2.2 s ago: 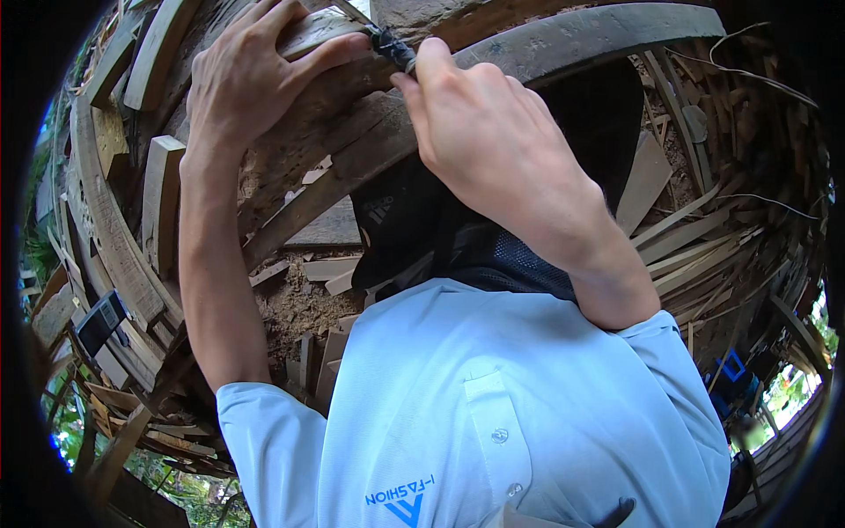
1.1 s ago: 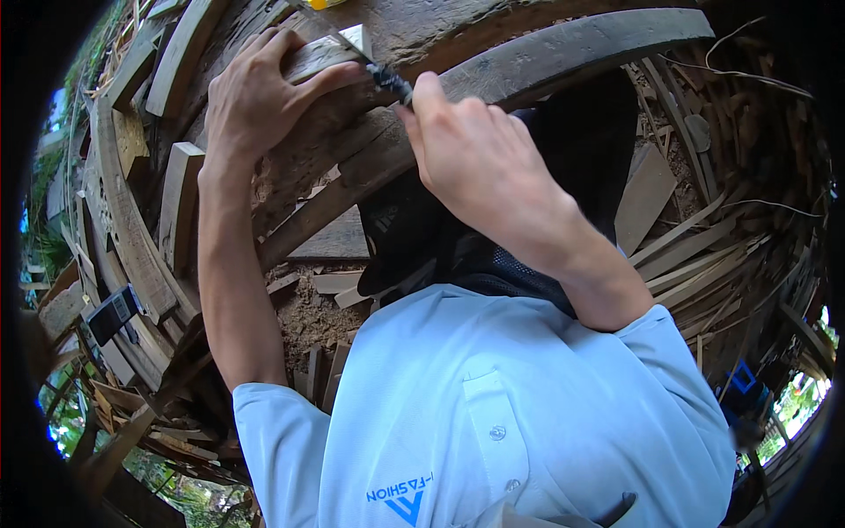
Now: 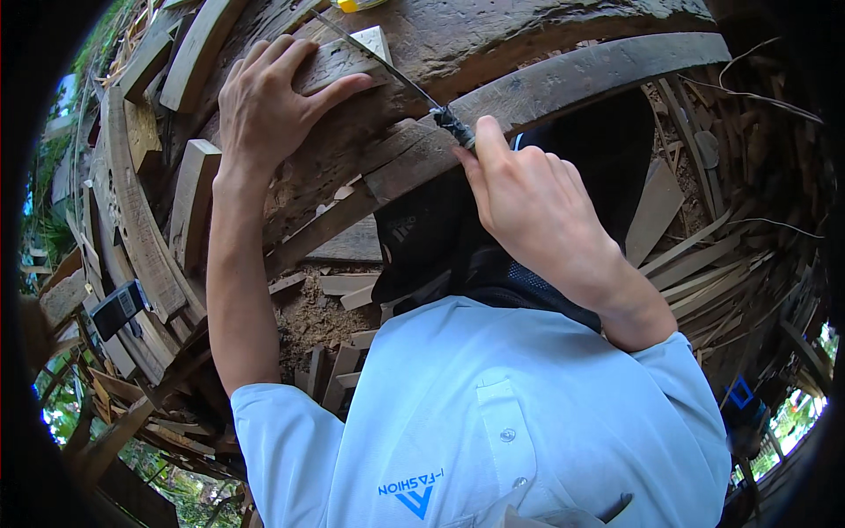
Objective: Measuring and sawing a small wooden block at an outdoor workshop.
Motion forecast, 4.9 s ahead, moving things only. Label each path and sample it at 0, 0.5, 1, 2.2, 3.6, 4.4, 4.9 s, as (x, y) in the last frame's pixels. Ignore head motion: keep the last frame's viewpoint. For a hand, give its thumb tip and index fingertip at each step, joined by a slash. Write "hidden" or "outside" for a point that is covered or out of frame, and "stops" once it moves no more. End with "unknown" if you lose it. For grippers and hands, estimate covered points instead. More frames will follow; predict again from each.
small hand saw with black handle: (425, 98) (420, 97) (454, 117) (425, 82) (387, 92) (505, 141) (513, 138)
small pale wooden block: (327, 65) (313, 60) (303, 61) (338, 59) (304, 68) (334, 119) (360, 120)
left hand: (363, 89)/(309, 44) (334, 69)/(292, 47) (324, 65)/(288, 52) (364, 69)/(320, 32) (330, 77)/(283, 51) (346, 94)/(331, 113) (381, 111)/(352, 129)
right hand: (468, 155)/(495, 162) (463, 150)/(491, 150) (475, 163)/(503, 167) (458, 135)/(484, 140) (460, 142)/(466, 132) (557, 206)/(568, 197) (547, 198)/(559, 191)

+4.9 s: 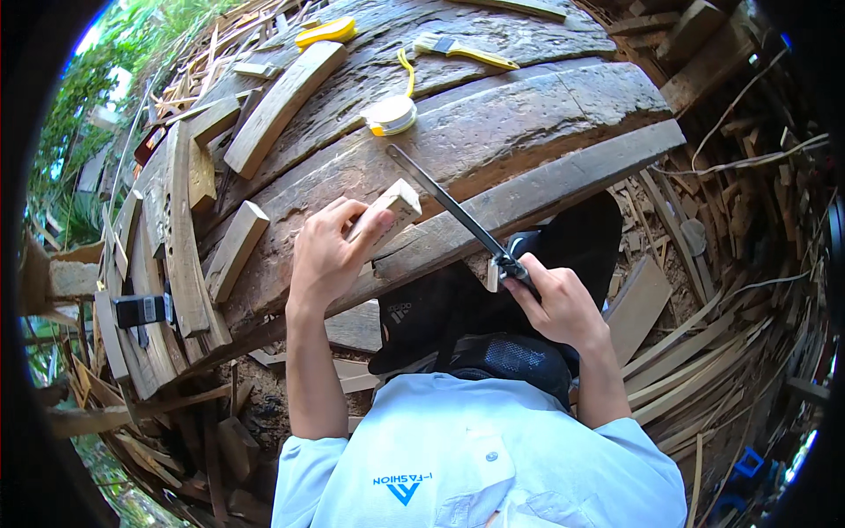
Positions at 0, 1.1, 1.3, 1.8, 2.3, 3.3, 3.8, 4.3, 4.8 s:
small hand saw with black handle: (486, 240) (473, 181) (473, 178) (490, 166) (453, 192) (450, 196) (536, 176) (505, 189) (463, 210)
small pale wooden block: (378, 218) (399, 246) (400, 245) (401, 237) (393, 219) (401, 217) (360, 182) (352, 170) (361, 187)
left hand: (392, 214)/(371, 224) (431, 268)/(386, 230) (429, 273)/(388, 230) (419, 255)/(389, 225) (416, 221)/(392, 217) (432, 222)/(394, 216) (389, 203)/(350, 175) (372, 180)/(353, 153) (375, 199)/(373, 163)
right hand: (510, 286)/(520, 280) (445, 267)/(450, 256) (445, 266)/(443, 262) (461, 244)/(455, 231) (431, 293)/(429, 237) (444, 278)/(440, 228) (517, 249)/(519, 206) (513, 248)/(517, 241) (481, 260)/(483, 246)

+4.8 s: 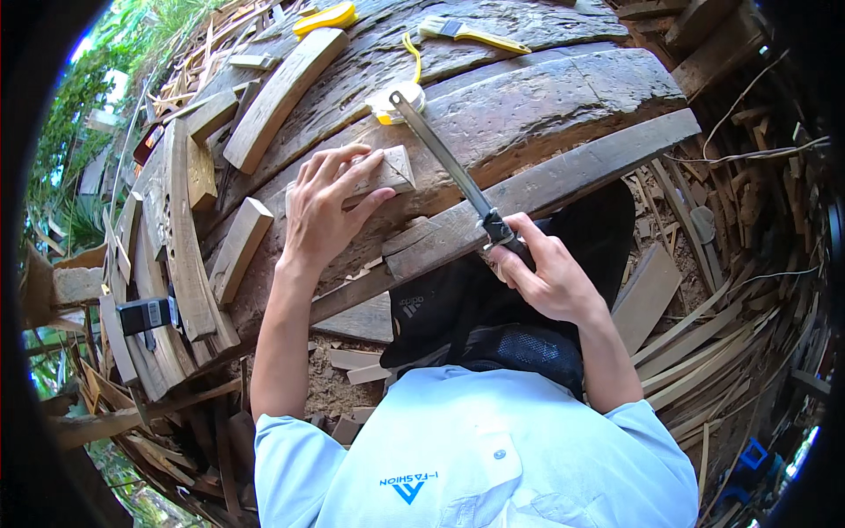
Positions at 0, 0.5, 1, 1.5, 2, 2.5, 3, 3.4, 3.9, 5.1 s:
small hand saw with black handle: (477, 201) (433, 187) (450, 193) (466, 198) (423, 173) (406, 162) (412, 166) (412, 173) (408, 179) (381, 153)
small pale wooden block: (367, 178) (349, 160) (348, 155) (346, 155) (348, 152) (346, 150) (344, 150) (345, 150) (360, 158) (344, 142)
left hand: (383, 191)/(379, 153) (377, 167)/(343, 139) (383, 164)/(340, 132) (383, 165)/(339, 131) (382, 169)/(338, 130) (373, 160)/(332, 129) (376, 160)/(336, 132) (377, 161)/(337, 131) (387, 173)/(350, 133) (369, 159)/(333, 126)
right hand: (496, 253)/(498, 239) (469, 235)/(479, 220) (486, 238)/(502, 233) (504, 243)/(525, 239) (465, 212)/(486, 208) (448, 201)/(467, 199) (453, 203)/(469, 202) (448, 207)/(465, 202) (444, 219)/(461, 217) (412, 192)/(436, 190)

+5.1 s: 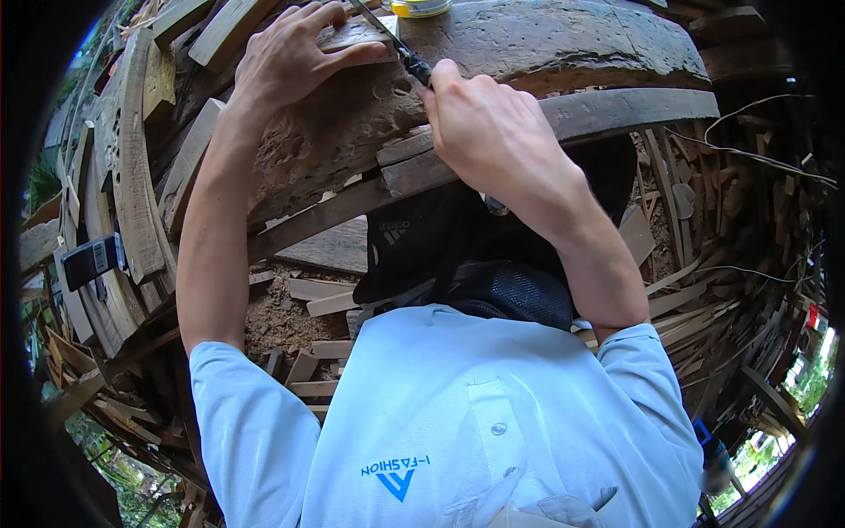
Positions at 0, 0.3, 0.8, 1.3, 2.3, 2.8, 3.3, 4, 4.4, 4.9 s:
small hand saw with black handle: (397, 45) (409, 52) (390, 46) (391, 40) (439, 95) (382, 44) (389, 62) (373, 45) (400, 62) (386, 46)
small pale wooden block: (341, 38) (337, 34) (349, 42) (341, 35) (343, 38) (335, 38) (338, 42) (337, 42) (354, 55) (343, 41)
left hand: (371, 58)/(330, 22) (367, 49)/(321, 23) (382, 69)/(339, 22) (368, 55)/(329, 22) (369, 53)/(327, 19) (368, 59)/(329, 18) (364, 61)/(326, 26) (366, 67)/(330, 27) (394, 79)/(349, 36) (381, 66)/(335, 21)
right hand: (431, 93)/(456, 98) (457, 115)/(464, 104) (433, 96)/(448, 98) (417, 92)/(440, 94) (455, 140)/(479, 144) (411, 106)/(431, 105) (411, 120)/(434, 119) (395, 97)/(418, 95) (423, 106)/(452, 119) (434, 100)/(448, 101)

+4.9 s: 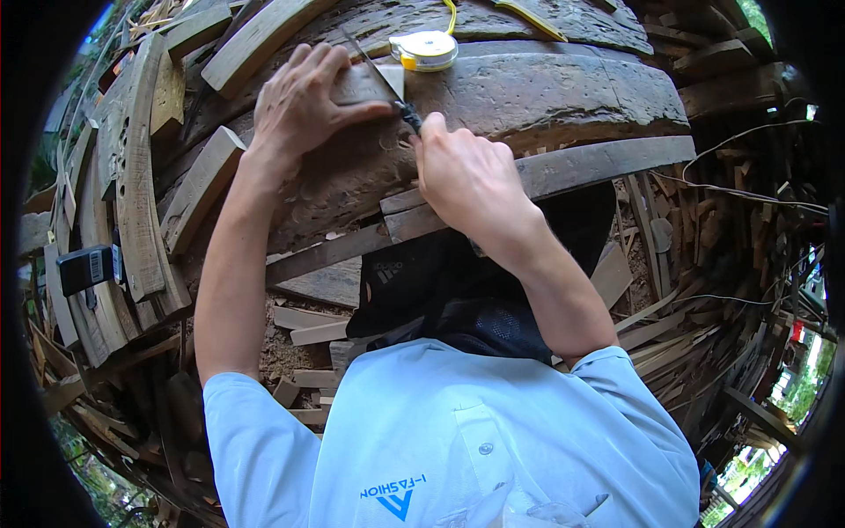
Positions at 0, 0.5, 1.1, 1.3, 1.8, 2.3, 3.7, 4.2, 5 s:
small hand saw with black handle: (393, 95) (407, 118) (410, 114) (398, 116) (461, 156) (499, 189) (451, 213) (443, 216) (449, 184)
small pale wooden block: (353, 84) (346, 84) (355, 83) (337, 84) (341, 76) (315, 88) stops
left hand: (386, 112)/(345, 62) (377, 105)/(330, 63) (382, 108)/(344, 59) (372, 108)/(332, 63) (375, 98)/(328, 56) (392, 99)/(360, 77) (384, 197)/(408, 180) (425, 207)/(420, 198) (445, 177)/(447, 162)
right hand: (434, 152)/(446, 152) (427, 158)/(439, 161) (433, 168)/(448, 167) (424, 166)/(437, 162) (484, 206)/(505, 213) (518, 243)/(524, 268) (476, 260)/(487, 277) (470, 265)/(475, 270) (482, 246)/(480, 241)

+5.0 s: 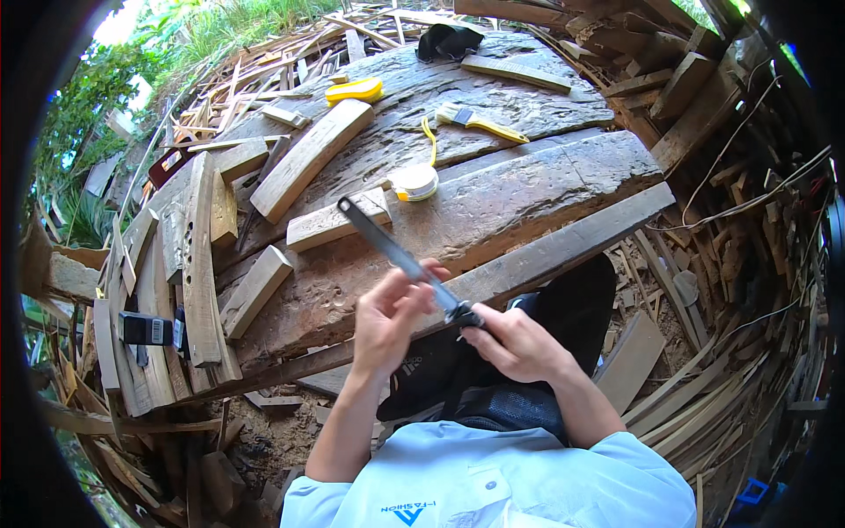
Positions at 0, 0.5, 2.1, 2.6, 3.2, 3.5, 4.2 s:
small hand saw with black handle: (437, 289) (496, 118) (455, 80) (367, 146) (368, 147) (388, 151) (395, 146)
black fabric cap: (448, 42) (448, 42) (433, 64) (386, 142) (365, 138) (266, 123) (331, 141)
left hand: (428, 284)/(432, 273) (351, 265)/(375, 267) (418, 67)/(420, 55) (368, 159)/(369, 148) (357, 167)/(358, 153) (263, 152)/(265, 145) (332, 161)/(330, 149)
right hand: (467, 333)/(469, 330) (496, 179)/(509, 174) (462, 106)/(470, 124) (409, 186)/(411, 180) (411, 185)/(426, 189) (419, 181)/(430, 184) (422, 165)/(432, 177)

